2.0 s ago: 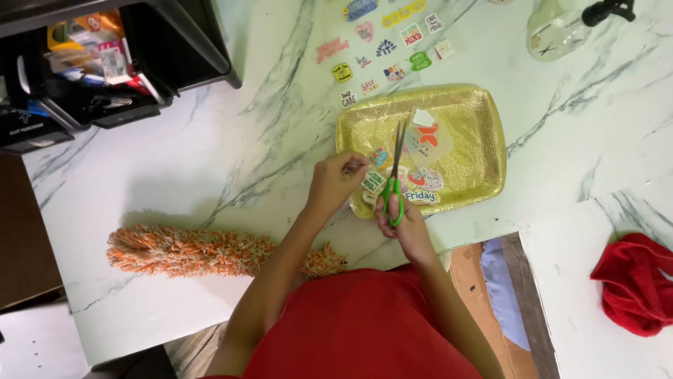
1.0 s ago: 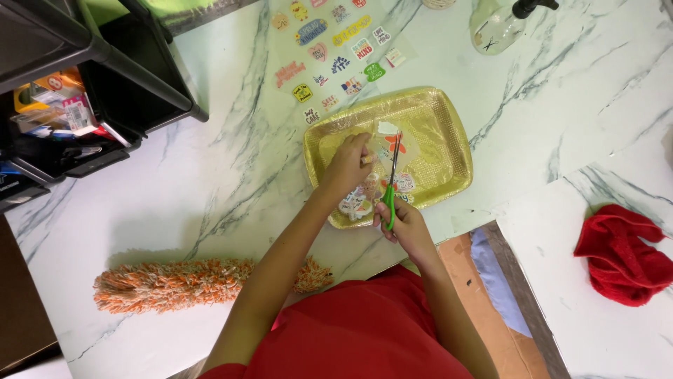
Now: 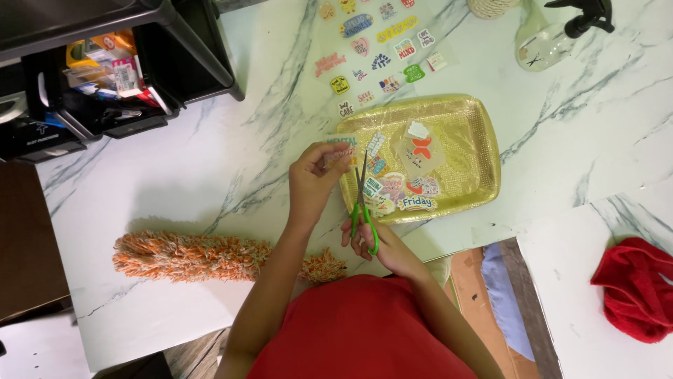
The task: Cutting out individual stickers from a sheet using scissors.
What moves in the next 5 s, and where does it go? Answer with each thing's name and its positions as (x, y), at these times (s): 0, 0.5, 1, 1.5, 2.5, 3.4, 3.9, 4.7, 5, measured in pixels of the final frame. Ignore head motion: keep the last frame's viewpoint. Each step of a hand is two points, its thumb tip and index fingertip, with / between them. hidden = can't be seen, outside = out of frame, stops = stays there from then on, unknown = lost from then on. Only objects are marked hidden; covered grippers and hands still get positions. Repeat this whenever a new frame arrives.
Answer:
clear sticker piece with blue, pink and orange lettering: (341, 153) (337, 161) (338, 159) (336, 161) (339, 165) (338, 170) (343, 173) stops
left hand: (347, 160)/(345, 146) (346, 171)/(344, 158) (348, 169)/(344, 157) (344, 171)/(343, 157) (351, 177)/(347, 161) (348, 183)/(346, 165) (352, 186)/(350, 167) stops
right hand: (363, 222)/(346, 231) (370, 223)/(342, 229) (372, 222)/(349, 233) (372, 228)/(350, 234) (378, 227)/(350, 234) stops

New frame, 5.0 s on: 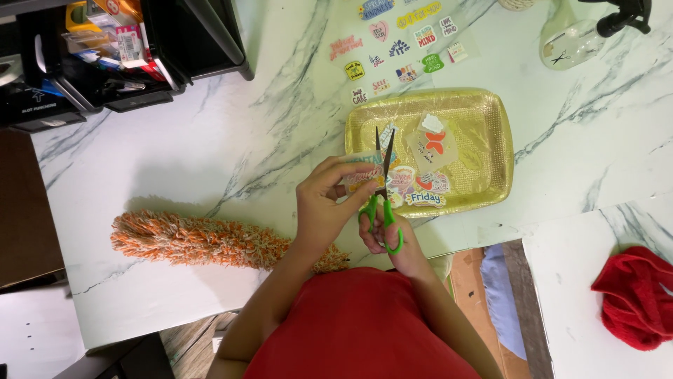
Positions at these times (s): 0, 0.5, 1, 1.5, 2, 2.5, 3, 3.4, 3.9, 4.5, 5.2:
clear sticker piece with blue, pink and orange lettering: (364, 171) (367, 172) (353, 177) (349, 175) (349, 176) (347, 174) (342, 169) (348, 171) (358, 176) (356, 176) (347, 167)
left hand: (372, 185)/(370, 165) (374, 188)/(372, 168) (361, 187)/(361, 170) (355, 187)/(358, 167) (357, 188)/(358, 169) (352, 187)/(357, 166) (349, 180)/(354, 162) (359, 182)/(359, 163) (367, 188)/(365, 169) (364, 187)/(364, 168) (356, 177)/(354, 162)
right hand: (395, 223)/(365, 228) (400, 226)/(368, 230) (393, 229)/(364, 231) (395, 231)/(367, 233) (394, 232)/(363, 234) (395, 231)/(367, 231) (394, 234)/(371, 238) (396, 232)/(371, 240) (400, 228)/(364, 233) (398, 227)/(367, 233) (395, 235)/(370, 241)

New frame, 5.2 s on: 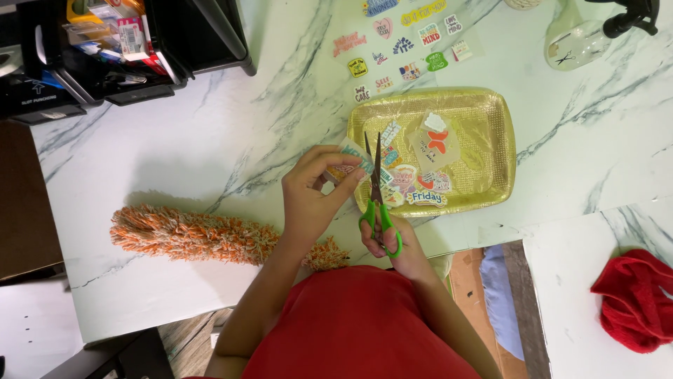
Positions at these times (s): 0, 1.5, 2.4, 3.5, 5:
clear sticker piece with blue, pink and orange lettering: (349, 164) (348, 162) (354, 166) (357, 173) (359, 183)
left hand: (359, 174)/(357, 160) (355, 171)/(354, 152) (360, 176)/(360, 158) (362, 184)/(359, 165) (364, 194)/(365, 176)

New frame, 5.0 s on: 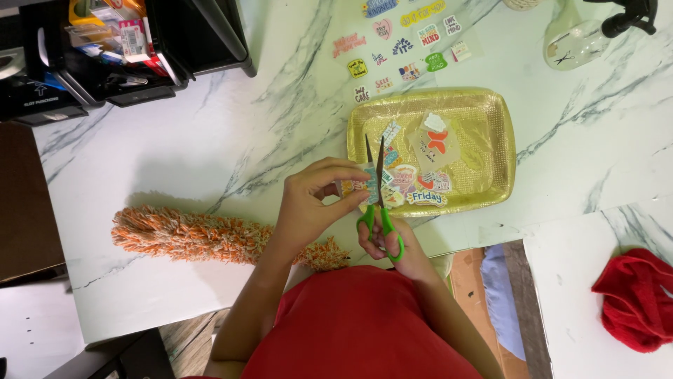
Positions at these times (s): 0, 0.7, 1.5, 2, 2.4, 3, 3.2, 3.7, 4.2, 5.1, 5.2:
clear sticker piece with blue, pink and orange lettering: (360, 184) (360, 185) (348, 176) (340, 166) (342, 160) (345, 162) (348, 165) (347, 170) (353, 174) (359, 173) (360, 173)
left hand: (364, 195)/(366, 177) (362, 196)/(365, 178) (356, 185)/(356, 174) (347, 173)/(345, 164) (349, 168)/(349, 155) (353, 171)/(354, 157) (355, 175)/(357, 159) (353, 178)/(355, 165) (357, 180)/(360, 168) (366, 183)/(365, 166) (368, 184)/(367, 166)

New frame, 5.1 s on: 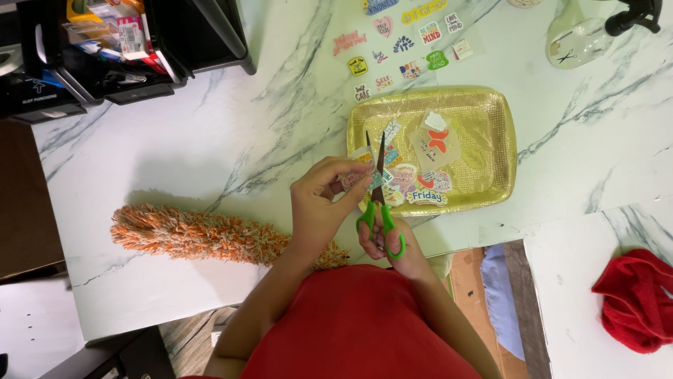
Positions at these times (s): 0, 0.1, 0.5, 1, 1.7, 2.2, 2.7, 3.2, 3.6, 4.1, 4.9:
clear sticker piece with blue, pink and orange lettering: (360, 173) (361, 172) (360, 174) (355, 177) (351, 180) (352, 181) (359, 182) (366, 183) (366, 184) (358, 184) (345, 169)
left hand: (366, 182)/(366, 166) (368, 183)/(367, 165) (366, 186)/(365, 168) (360, 188)/(363, 171) (354, 190)/(360, 175) (356, 193)/(362, 177) (362, 192)/(367, 176) (370, 196)/(374, 177) (369, 198)/(373, 180) (361, 197)/(368, 182) (355, 183)/(354, 173)

